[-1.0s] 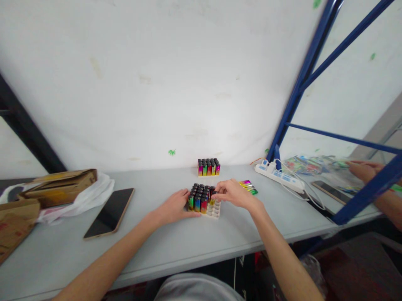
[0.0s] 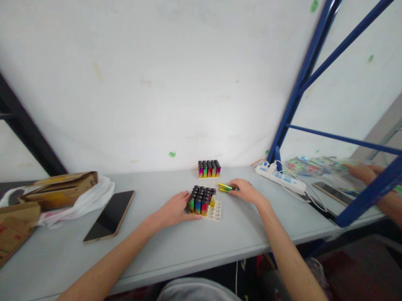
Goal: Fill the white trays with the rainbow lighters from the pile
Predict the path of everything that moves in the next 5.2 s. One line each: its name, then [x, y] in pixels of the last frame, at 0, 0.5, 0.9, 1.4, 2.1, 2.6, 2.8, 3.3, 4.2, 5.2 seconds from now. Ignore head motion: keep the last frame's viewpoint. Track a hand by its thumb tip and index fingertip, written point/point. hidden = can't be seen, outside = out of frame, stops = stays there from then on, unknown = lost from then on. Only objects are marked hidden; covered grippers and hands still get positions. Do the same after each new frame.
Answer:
green-yellow lighter: [225, 186] [239, 173] [230, 179] [225, 179] [225, 180] [216, 203] stops
pink-yellow lighter: [245, 185] [245, 185] [245, 185] [245, 185] [245, 185] [245, 185] [245, 185] [243, 185] [241, 186] [227, 178]
right hand: [228, 192]/[228, 189] [244, 166]/[243, 174] [230, 170]/[226, 174] [217, 178]/[223, 189] [216, 176]/[220, 187] [212, 193]/[212, 196] [212, 199]/[212, 198] [225, 186]/[224, 187] [239, 190]/[240, 187] [231, 168]/[228, 173]

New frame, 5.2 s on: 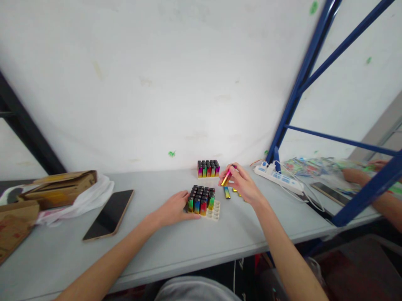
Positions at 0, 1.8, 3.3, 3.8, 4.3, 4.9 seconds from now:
pink-yellow lighter: [226, 177] [218, 193] [211, 205] stops
silver-yellow lighter: [245, 196] [245, 196] [245, 196] [241, 191] [249, 173] [224, 175]
right hand: [230, 168]/[227, 173] [211, 186]/[215, 193] [252, 198]/[249, 191] [243, 194]/[245, 194] [249, 165]/[248, 169] [218, 173]/[224, 185]

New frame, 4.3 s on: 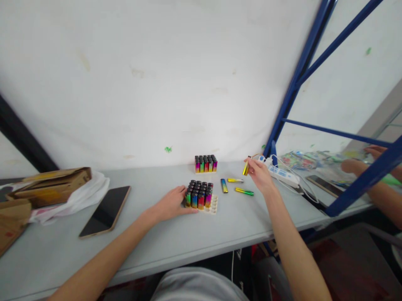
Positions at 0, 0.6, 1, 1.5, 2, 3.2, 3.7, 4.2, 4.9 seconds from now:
silver-yellow lighter: [246, 167] [221, 170] [220, 172] [221, 172] [216, 190] [208, 202] stops
blue-yellow lighter: [224, 186] [224, 186] [224, 186] [224, 186] [224, 186] [224, 186] [224, 186] [224, 186] [225, 171]
right hand: [246, 159]/[245, 164] [215, 167]/[221, 179] [214, 171]/[221, 183] [214, 171]/[221, 182] [209, 185]/[212, 190] [206, 203]/[208, 197] [252, 167]/[247, 163] [228, 174]/[232, 170] [219, 175]/[219, 175]

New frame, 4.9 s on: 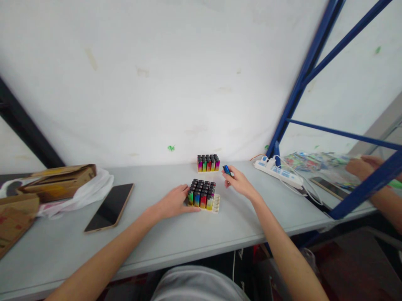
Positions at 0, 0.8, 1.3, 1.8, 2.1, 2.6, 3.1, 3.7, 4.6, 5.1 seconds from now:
blue-yellow lighter: [227, 171] [228, 174] [227, 174] [217, 188] [219, 188] [218, 187] [220, 189] stops
green-yellow lighter: [249, 193] [249, 193] [249, 193] [249, 193] [249, 193] [249, 193] [249, 193] [249, 193] [243, 187] [237, 184]
right hand: [222, 175]/[221, 175] [221, 171]/[225, 181] [220, 170]/[223, 180] [212, 182]/[220, 189] [219, 189]/[221, 193] [218, 191]/[217, 191] [222, 193]/[219, 193] [254, 188]/[255, 188] [242, 185]/[247, 185] [234, 190]/[236, 187]

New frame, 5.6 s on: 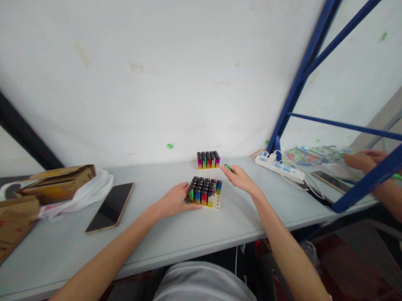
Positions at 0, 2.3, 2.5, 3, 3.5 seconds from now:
green-yellow lighter: [230, 169] [218, 192] stops
silver-yellow lighter: hidden hidden hidden [239, 177] [230, 173]
right hand: [220, 166]/[230, 177] [220, 193]/[223, 190] [219, 190]/[224, 190] [238, 178]/[235, 175] [228, 173]/[229, 172]

